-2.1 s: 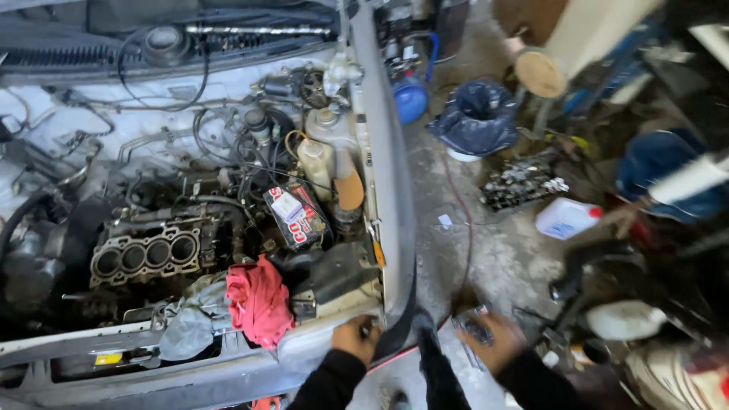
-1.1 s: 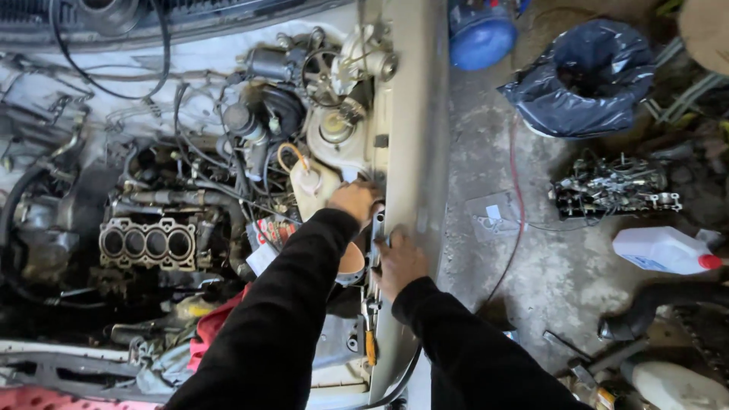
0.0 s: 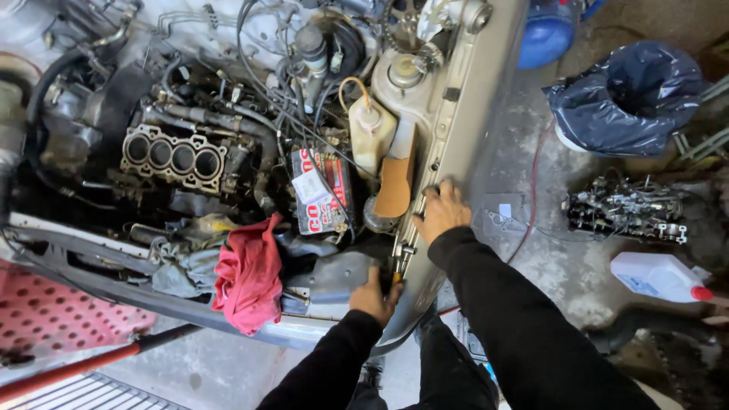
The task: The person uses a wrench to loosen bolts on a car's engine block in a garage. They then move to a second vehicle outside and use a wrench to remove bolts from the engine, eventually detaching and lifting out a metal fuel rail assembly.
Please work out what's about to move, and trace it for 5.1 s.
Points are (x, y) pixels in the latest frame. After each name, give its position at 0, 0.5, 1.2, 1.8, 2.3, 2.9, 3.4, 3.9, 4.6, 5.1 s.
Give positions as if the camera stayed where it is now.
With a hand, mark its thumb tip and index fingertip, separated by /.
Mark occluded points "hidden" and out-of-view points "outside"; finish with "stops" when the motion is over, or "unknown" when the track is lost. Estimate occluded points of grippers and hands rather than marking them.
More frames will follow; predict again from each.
ratchet wrench with orange handle: (400, 269) (394, 272) (397, 287) (404, 274) (390, 293) (363, 309) (402, 299) (397, 297) (425, 288) (432, 136)
long steel socket extension bar: (412, 228) (412, 228) (412, 228) (412, 228) (412, 228) (412, 228) (412, 228) (409, 234) (471, 251) (567, 275)
left hand: (401, 288)/(381, 277) (403, 295)/(384, 286) (407, 289)/(399, 276) (400, 270)/(406, 275) (386, 293)/(388, 305) (389, 305)/(378, 304) (417, 303)/(398, 286) (415, 299)/(404, 289) (433, 276)/(433, 269) (417, 142)/(428, 122)
right hand: (415, 221)/(428, 196) (404, 241)/(414, 223) (420, 262)/(419, 259) (426, 255)/(420, 263) (442, 138)/(445, 127) (435, 155)/(449, 142) (418, 213)/(429, 198) (413, 223)/(427, 201) (520, 232)/(515, 228) (623, 277)/(615, 274)

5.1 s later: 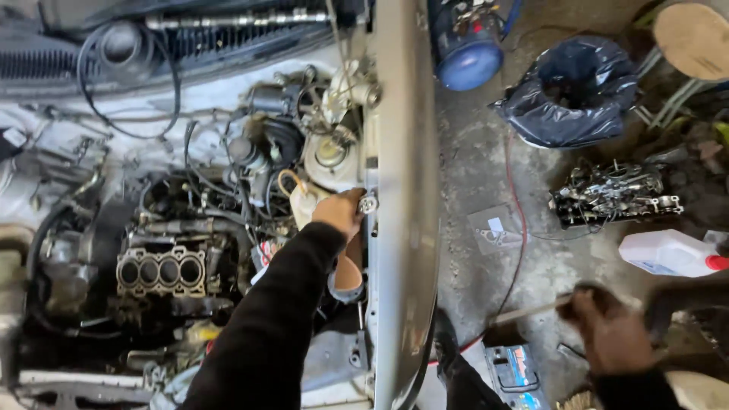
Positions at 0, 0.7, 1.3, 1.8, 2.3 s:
ratchet wrench with orange handle: (363, 210) (368, 185) (335, 296) outside outside
long steel socket extension bar: (530, 310) (536, 345) (466, 310) outside outside
left hand: (354, 217)/(358, 195) (374, 191)/(368, 179) (327, 260)/(357, 264) outside outside
right hand: (584, 300)/(578, 295) (587, 338)/(582, 330) (519, 297)/(514, 294) outside outside

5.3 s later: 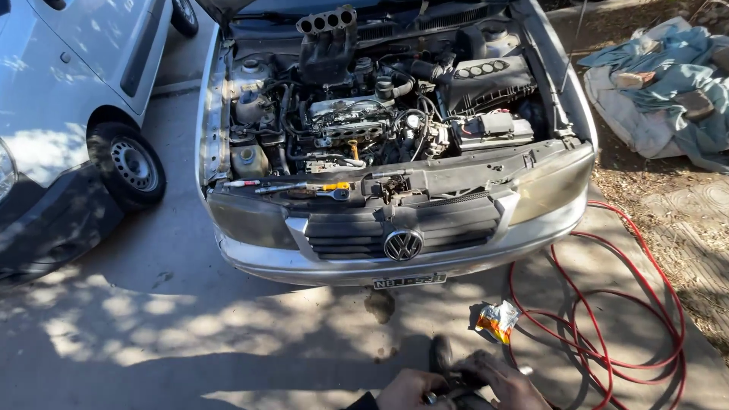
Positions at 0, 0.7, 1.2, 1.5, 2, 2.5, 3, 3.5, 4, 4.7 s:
ratchet wrench with orange handle: (433, 400) (372, 140) (374, 136) (365, 139) (383, 143) (388, 151) (377, 142) (366, 144) (388, 147) (390, 146)
left hand: (437, 396)/(446, 394) (383, 137)/(375, 141) (383, 134)/(377, 138) (381, 143)/(376, 142) (384, 134)/(375, 141) (387, 141)/(384, 144) (383, 142)/(379, 146) (379, 146)/(376, 149) (385, 137)/(384, 139) (388, 134)/(384, 141)

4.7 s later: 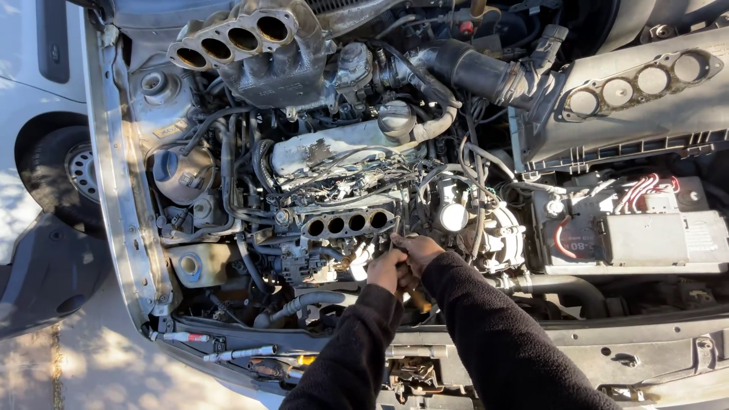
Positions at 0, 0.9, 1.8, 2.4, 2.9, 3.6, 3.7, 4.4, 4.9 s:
ratchet wrench with orange handle: (410, 285) (379, 270) (389, 266) (385, 274) (384, 280) (375, 289) (375, 290) (342, 340) outside
long steel socket extension bar: (401, 224) (399, 227) (396, 227) (394, 238) (393, 241) (395, 245) (395, 245) (378, 273) (257, 390)
left hand: (406, 258)/(400, 263) (391, 282)/(386, 260) (402, 266)/(392, 261) (397, 264)/(393, 262) (398, 270)/(396, 271) (399, 275)/(392, 273) (403, 276)/(394, 275) (375, 320)/(369, 316) outside
right hand: (394, 238)/(399, 254) (390, 240)/(401, 254) (392, 235)/(404, 253) (407, 221)/(409, 212) (409, 220)/(412, 213) (395, 210)/(401, 220) (398, 209)/(404, 219) (402, 218)/(400, 230) (407, 384)/(402, 388)

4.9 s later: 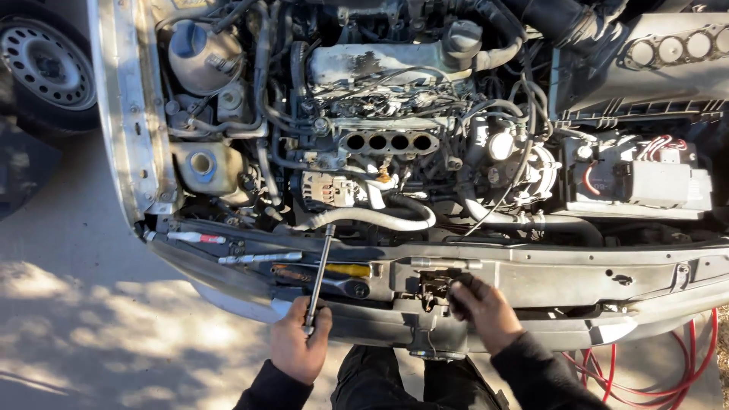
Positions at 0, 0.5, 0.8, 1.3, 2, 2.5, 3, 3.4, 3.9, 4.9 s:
ratchet wrench with orange handle: (300, 333) (244, 367) (241, 367) (288, 203) (303, 177) (320, 179) (342, 206) (294, 184) (326, 180) (300, 193)
long steel socket extension bar: (320, 276) (265, 311) (264, 313) (307, 175) (321, 157) (333, 154) (334, 155) (334, 157) (334, 158) (337, 151)
left hand: (327, 313)/(322, 310) (268, 350)/(267, 347) (266, 348)/(266, 349) (310, 205)/(302, 203) (319, 173)/(316, 173) (334, 174)/(339, 178) (331, 174)/(335, 172) (331, 189)/(324, 189) (340, 177)/(337, 181) (338, 188)/(330, 189)
right hand: (457, 285)/(449, 291) (379, 274)/(382, 268) (373, 268)/(374, 262) (365, 255)/(378, 249) (386, 225)/(403, 221) (387, 224)/(400, 224) (385, 217)/(395, 220) (341, 166)/(343, 175) (328, 154)/(334, 167) (327, 158)/(339, 172)

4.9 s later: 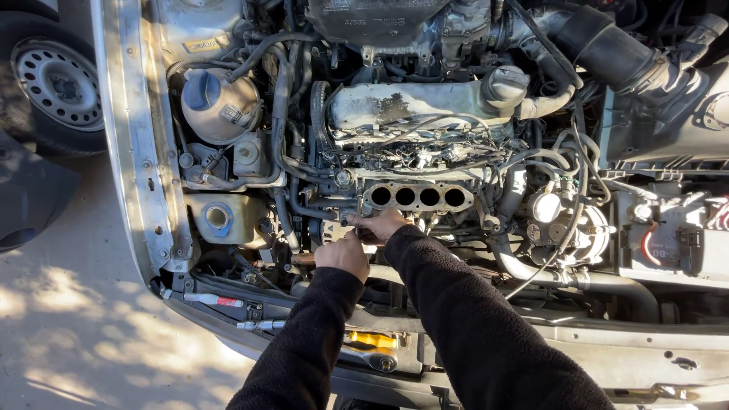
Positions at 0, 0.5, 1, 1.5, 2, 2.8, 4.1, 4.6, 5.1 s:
ratchet wrench with orange handle: (319, 256) (323, 257) (317, 254) (338, 248) (328, 249) (266, 340) (153, 297) (153, 293) (130, 298)
long steel socket extension bar: (359, 207) (360, 209) (358, 208) (350, 218) (336, 218) (275, 291) (150, 246) (151, 241) (129, 249)
left hand: (360, 252)/(351, 249) (363, 250)/(351, 245) (358, 249)/(353, 247) (355, 238)/(353, 242) (344, 239)/(345, 240) (298, 317)/(307, 319) (190, 266)/(172, 269) (188, 263)/(164, 261) (181, 306)/(158, 297)
right hand: (348, 216)/(361, 227) (351, 216)/(361, 223) (350, 217)/(365, 226) (355, 208)/(363, 211) (365, 199)/(370, 188) (359, 190)/(376, 188) (359, 193)/(376, 189) (360, 192)/(384, 189) (366, 184)/(372, 186)

